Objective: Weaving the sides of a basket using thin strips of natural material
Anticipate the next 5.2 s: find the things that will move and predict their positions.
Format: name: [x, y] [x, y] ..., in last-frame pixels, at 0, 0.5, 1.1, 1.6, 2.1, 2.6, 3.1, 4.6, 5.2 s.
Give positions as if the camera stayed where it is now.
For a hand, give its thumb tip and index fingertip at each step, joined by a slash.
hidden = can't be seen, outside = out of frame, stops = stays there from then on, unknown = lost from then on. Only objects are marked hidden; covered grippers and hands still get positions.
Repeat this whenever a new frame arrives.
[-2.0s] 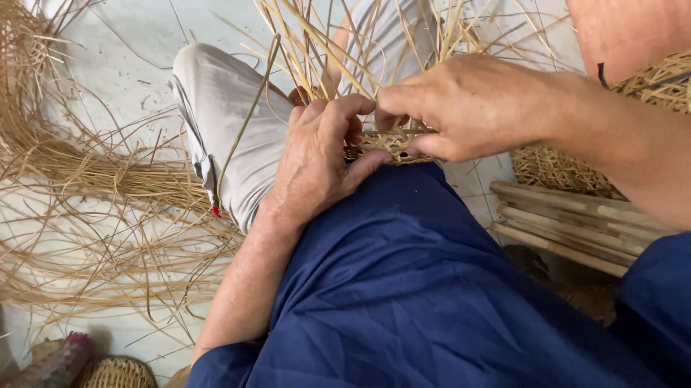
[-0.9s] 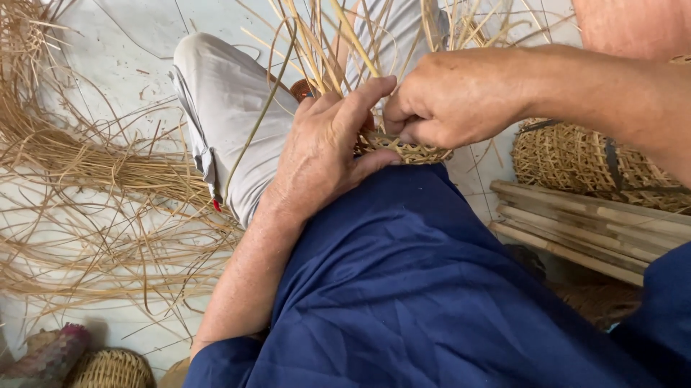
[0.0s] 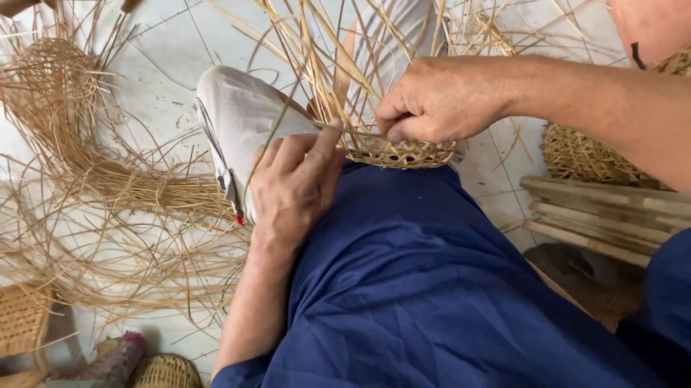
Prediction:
small partly woven basket with loose strips: [397, 149] [400, 154] [393, 151] [388, 133] [374, 123] [338, 109] [354, 126] [395, 147] [398, 146]
left hand: [342, 145]/[338, 126] [361, 134]/[347, 140] [192, 224]/[170, 229] [235, 237]/[225, 227] [294, 161]/[282, 168] [327, 132]/[260, 95] [330, 151]/[304, 125] [368, 155]/[347, 81] [368, 151]/[356, 95]
right hand: [393, 137]/[397, 148] [386, 138]/[399, 145] [393, 138]/[408, 150] [387, 121]/[389, 134] [383, 102]/[384, 116] [378, 65]/[372, 77] [390, 99]/[378, 115] [418, 127]/[410, 142] [415, 123]/[420, 136]

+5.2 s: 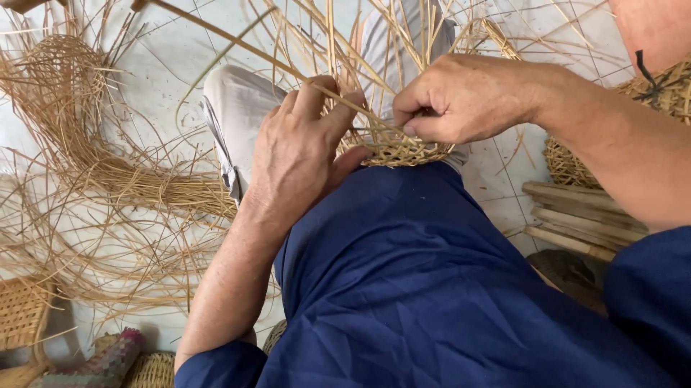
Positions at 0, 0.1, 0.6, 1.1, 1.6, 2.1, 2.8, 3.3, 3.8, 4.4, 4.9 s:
left hand: [369, 152]/[359, 95] [373, 153]/[358, 97] [360, 144]/[365, 104] [382, 144]/[387, 136] [383, 149]/[371, 154] [394, 160]/[385, 133] [380, 141]/[380, 128] [382, 142]/[375, 135] [379, 150]/[388, 145] [373, 158]/[392, 169] [370, 153]/[396, 157]
right hand: [416, 125]/[421, 137] [414, 127]/[432, 139] [412, 128]/[418, 136] [409, 133]/[411, 144] [409, 135]/[405, 144] [412, 167]/[406, 143] [398, 147]/[384, 140] [383, 124]/[390, 126] [374, 128]/[395, 132] [368, 134]/[400, 135] [374, 116]/[402, 134]

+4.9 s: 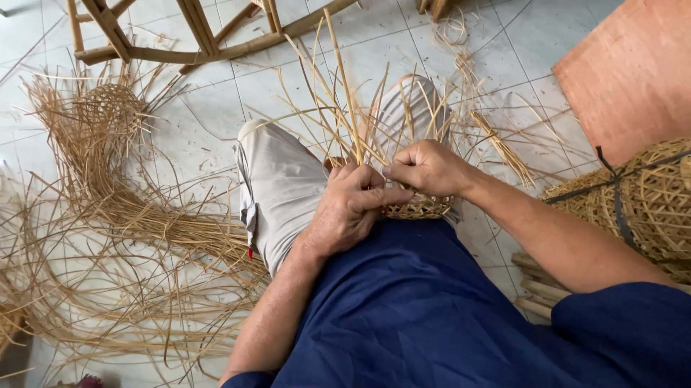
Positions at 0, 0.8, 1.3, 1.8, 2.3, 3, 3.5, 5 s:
left hand: [385, 195]/[406, 200] [393, 189]/[384, 190] [394, 207]/[384, 193] [402, 195]/[392, 184] [405, 201]/[393, 178] [404, 201]/[401, 174] [413, 205]/[395, 182] [385, 182]/[386, 179]
right hand: [387, 169]/[409, 186] [404, 185]/[403, 184] [399, 169]/[407, 182] [415, 193]/[419, 189] [414, 180]/[422, 189] [425, 164]/[421, 148] [425, 181]/[423, 177] [403, 196]/[410, 198]

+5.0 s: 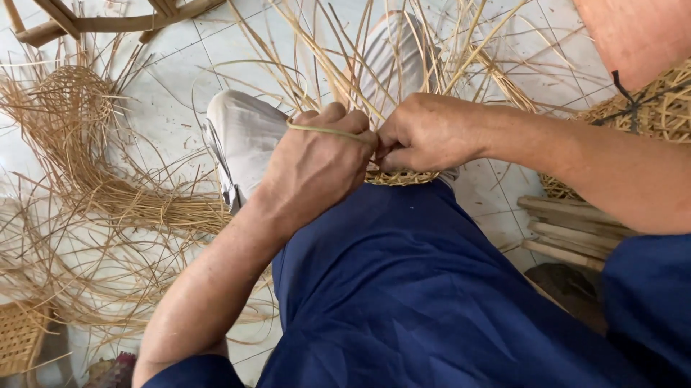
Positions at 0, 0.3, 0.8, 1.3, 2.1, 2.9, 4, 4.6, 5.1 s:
small partly woven basket with loose strips: [395, 172] [395, 175] [386, 172] [392, 169] [386, 165] [373, 166] [380, 164] stops
left hand: [364, 153]/[365, 150] [358, 172]/[344, 177] [316, 255]/[320, 247] [354, 158]/[274, 110] [372, 147]/[372, 147] [368, 150]/[364, 144] [367, 155]/[361, 153] [378, 168]/[373, 138] [377, 165]/[371, 139]
right hand: [386, 166]/[394, 167] [384, 175]/[386, 173] [387, 173]/[383, 177] [397, 171]/[392, 178] [392, 158]/[393, 163] [379, 162]/[392, 160] [376, 157]/[388, 156] [376, 153]/[398, 158] [374, 156]/[379, 153]

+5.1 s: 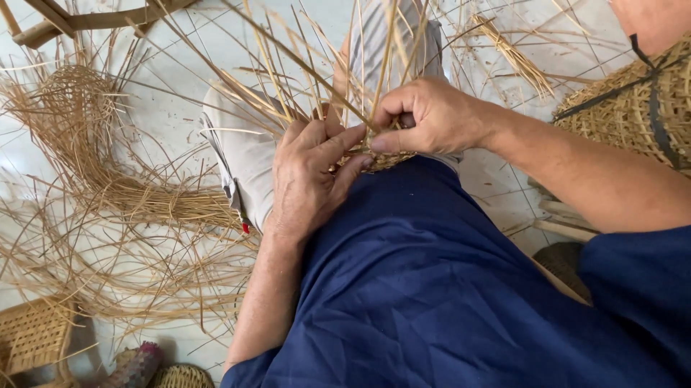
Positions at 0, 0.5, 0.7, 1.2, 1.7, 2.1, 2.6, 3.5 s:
right hand: [369, 145]/[374, 142] [374, 88]/[366, 94] [346, 87]/[339, 70] [345, 108]/[335, 96] [357, 105]/[320, 87] [358, 90]/[324, 64] [366, 115]/[347, 115] [410, 114]/[386, 130]

